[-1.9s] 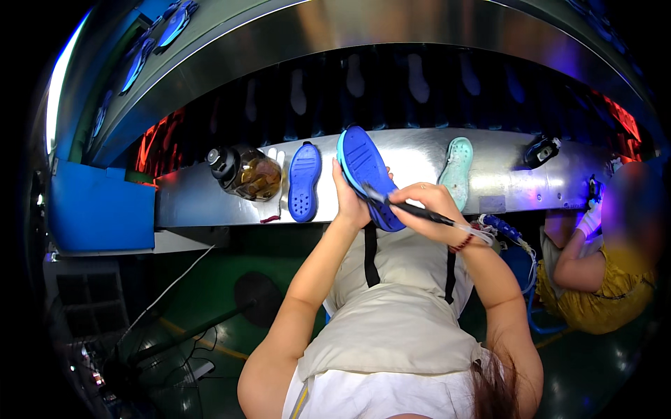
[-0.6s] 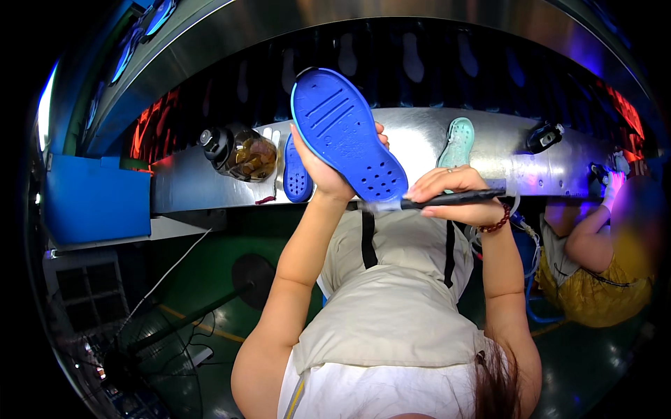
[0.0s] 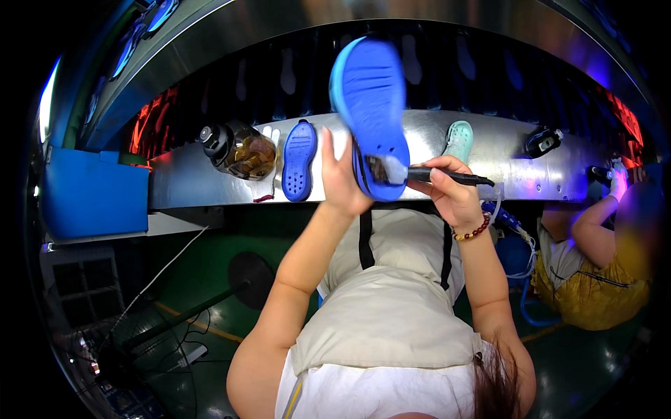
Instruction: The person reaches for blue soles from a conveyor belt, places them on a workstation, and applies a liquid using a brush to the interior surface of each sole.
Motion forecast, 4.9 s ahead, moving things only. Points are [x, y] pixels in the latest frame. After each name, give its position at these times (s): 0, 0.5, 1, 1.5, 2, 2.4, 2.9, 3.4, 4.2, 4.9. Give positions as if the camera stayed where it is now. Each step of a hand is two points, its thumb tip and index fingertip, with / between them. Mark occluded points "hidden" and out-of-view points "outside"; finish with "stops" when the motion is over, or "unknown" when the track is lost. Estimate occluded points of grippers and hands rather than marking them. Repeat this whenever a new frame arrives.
black-handled brush with tube: [430, 175] [433, 212] [440, 194] [444, 211] [415, 233] [430, 207] [419, 182] [421, 188] [439, 218] [438, 182]
blue shoe sole: [373, 117] [412, 156] [393, 177] [360, 163] [362, 164] [352, 156] [365, 128] [371, 123] [401, 170] [385, 161]
left hand: [322, 127]/[383, 113] [374, 149]/[400, 157] [358, 159]/[382, 174] [291, 131]/[337, 134] [319, 138]/[374, 138] [306, 130]/[360, 121] [324, 129]/[374, 116] [336, 127]/[376, 116] [378, 146]/[400, 156] [362, 138]/[390, 152]
right hand: [434, 172]/[427, 164] [426, 228]/[417, 215] [438, 211]/[431, 196] [437, 219]/[430, 204] [402, 229]/[398, 222] [416, 217]/[408, 204] [422, 188]/[417, 179] [417, 194]/[411, 182] [428, 231]/[417, 221] [437, 186]/[424, 176]

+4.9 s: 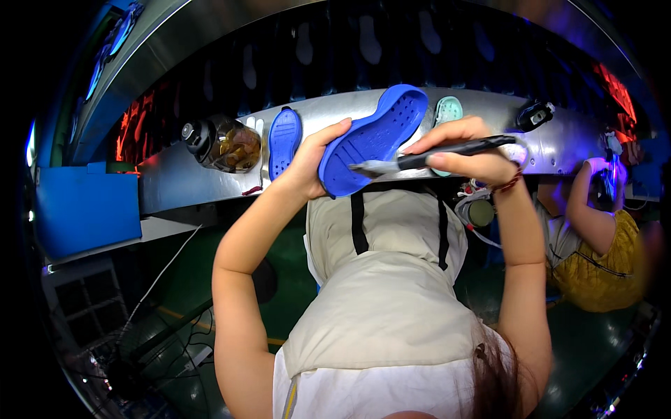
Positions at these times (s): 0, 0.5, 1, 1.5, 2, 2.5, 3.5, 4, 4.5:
black-handled brush with tube: [430, 158] [415, 145] [408, 128] [465, 138] [455, 135] [453, 131] [480, 130] [432, 130] [401, 137]
blue shoe sole: [373, 140] [372, 123] [363, 130] outside outside stops
blue shoe sole: hidden hidden hidden outside outside outside outside [387, 149] [382, 146]
left hand: [347, 117]/[377, 130] [340, 115]/[375, 117] [336, 118]/[367, 120] [138, 1]/outside outside outside [231, 3]/outside [339, 128]/[402, 126] [347, 129]/[385, 121]
right hand: [429, 162]/[414, 152] [404, 138]/[401, 137] [398, 121]/[399, 112] [483, 135]/[470, 131] [469, 132]/[457, 130] [464, 127]/[454, 125] [483, 133]/[481, 121] [437, 131]/[429, 122] [394, 140]/[390, 125]

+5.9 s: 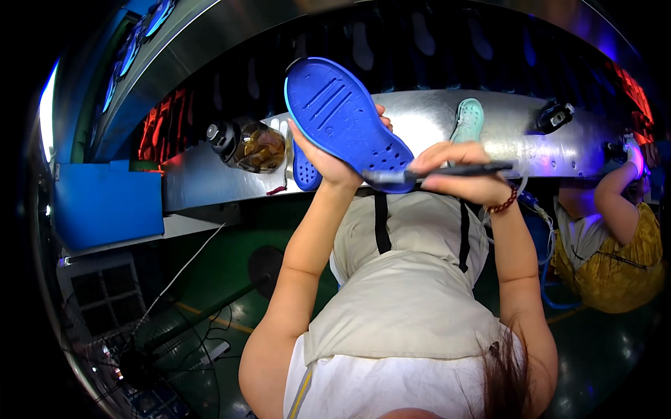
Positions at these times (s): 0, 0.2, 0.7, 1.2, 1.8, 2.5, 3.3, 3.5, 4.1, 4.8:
black-handled brush with tube: [435, 172] [436, 164] [438, 167] [429, 149] [429, 151] [442, 148] [473, 187] [470, 182] [449, 155] [433, 195]
blue shoe sole: [348, 124] [347, 119] [357, 119] [382, 95] [388, 91] [402, 83] [411, 158] [400, 157] [379, 133] [377, 136]
left hand: [288, 121]/[358, 93] [287, 115]/[356, 88] [297, 110]/[362, 92] [342, 122]/[389, 105] [353, 116]/[391, 105] [353, 102]/[392, 96] [384, 135]/[403, 149] [361, 128]/[387, 142] [339, 112]/[401, 113] [330, 119]/[392, 104]
right hand: [427, 189]/[420, 174] [433, 176]/[424, 164] [434, 177]/[423, 166] [431, 149]/[423, 140] [427, 152]/[421, 141] [437, 161]/[429, 147] [464, 203]/[454, 189] [460, 196]/[452, 180] [442, 158]/[438, 147] [422, 199]/[416, 183]

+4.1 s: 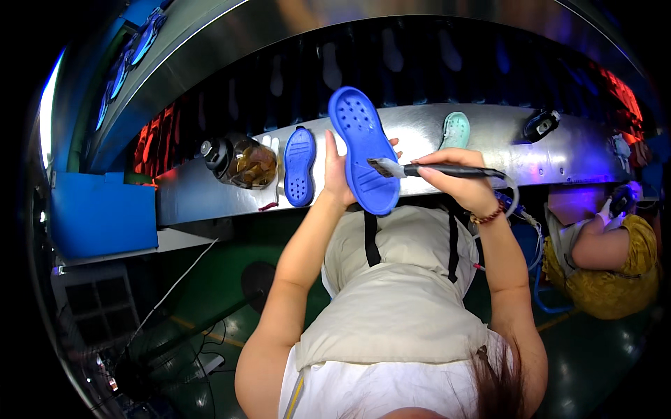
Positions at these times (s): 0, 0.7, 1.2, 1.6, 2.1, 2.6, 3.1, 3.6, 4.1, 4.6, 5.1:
black-handled brush with tube: [430, 170] [414, 208] [419, 182] [418, 181] [427, 192] [455, 199] [428, 167] [455, 179] [452, 163] [455, 161] [457, 168]
blue shoe sole: [364, 151] [360, 154] [352, 135] [364, 126] [390, 146] [391, 179] [392, 162] [356, 135] [168, 12] stops
left hand: [326, 130]/[385, 130] [317, 138]/[376, 122] [317, 126]/[367, 113] [331, 130]/[369, 115] [356, 132]/[388, 134] [380, 153]/[399, 161] [366, 142]/[395, 152] [309, 128]/[345, 118] [182, 21]/[207, 1] [315, 127]/[323, 126] [373, 320]/[365, 297]
right hand: [424, 173]/[419, 163] [403, 213]/[397, 197] [420, 185]/[413, 177] [416, 187]/[410, 176] [423, 218]/[413, 204] [437, 213]/[424, 203] [420, 178]/[412, 167] [455, 180]/[444, 175] [460, 158]/[453, 155] [463, 156]/[455, 154] [466, 163]/[459, 161]

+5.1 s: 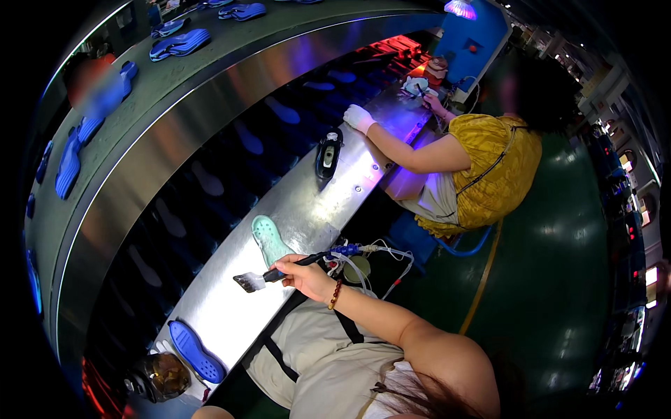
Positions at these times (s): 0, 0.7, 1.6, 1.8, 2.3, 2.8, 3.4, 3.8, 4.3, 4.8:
black-handled brush with tube: [277, 273] [276, 273] [275, 269] [274, 268] [282, 261] [290, 256] [291, 254] [287, 247] [268, 263] [232, 268]
blue shoe sole: [68, 163] [68, 163] [68, 163] [68, 163] [68, 163] [53, 164] [103, 109] [70, 258] [226, 309] [239, 308]
blue shoe sole: [91, 123] [91, 123] [91, 123] [91, 123] [91, 123] [91, 123] [126, 67] [96, 106] stops
blue shoe sole: [117, 88] [117, 88] [117, 88] [117, 88] [117, 88] [117, 88] [152, 42] [127, 70] stops
blue shoe sole: [179, 45] [179, 45] [179, 45] [179, 45] [179, 45] [179, 45] [193, 26] [178, 46] stops
left hand: outside [153, 414]/[110, 390] [64, 253]/[61, 239] [64, 250]/[61, 237] [67, 240]/[64, 237] [68, 177]/[68, 142] [116, 117]/[105, 124] [81, 308]/[72, 292] [197, 321]/[227, 289] [204, 319]/[235, 285]
right hand: [280, 264]/[275, 267] [278, 264]/[273, 267] [275, 262]/[270, 265] [275, 261]/[270, 264] [286, 253]/[280, 255] [293, 248]/[288, 251] [294, 246]/[289, 249] [293, 239]/[287, 241] [276, 263]/[264, 255] [231, 266]/[226, 263]

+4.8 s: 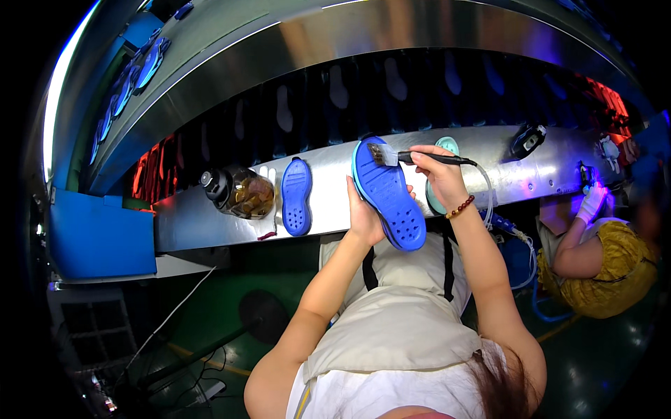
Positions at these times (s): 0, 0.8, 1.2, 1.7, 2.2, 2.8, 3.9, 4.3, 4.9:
black-handled brush with tube: [414, 158] [407, 193] [406, 211] [415, 179] [428, 198] [435, 218] [434, 194] [439, 223] [451, 220]
blue shoe sole: [388, 194] [387, 198] [380, 199] [386, 193] [390, 185] [362, 165] [392, 142] [420, 172] [402, 198]
left hand: [345, 179]/[399, 173] [343, 178]/[393, 173] [338, 180]/[390, 177] [345, 176]/[399, 174] [342, 166]/[402, 161] [306, 163]/[379, 142] [346, 156]/[395, 143] [387, 167]/[408, 172] [371, 174]/[388, 184]
right hand: [416, 156]/[410, 151] [403, 196]/[397, 187] [404, 209]/[394, 200] [414, 185]/[408, 174] [426, 197]/[418, 187] [429, 222]/[421, 208] [435, 198]/[427, 189] [431, 233]/[420, 220] [448, 231]/[439, 220]

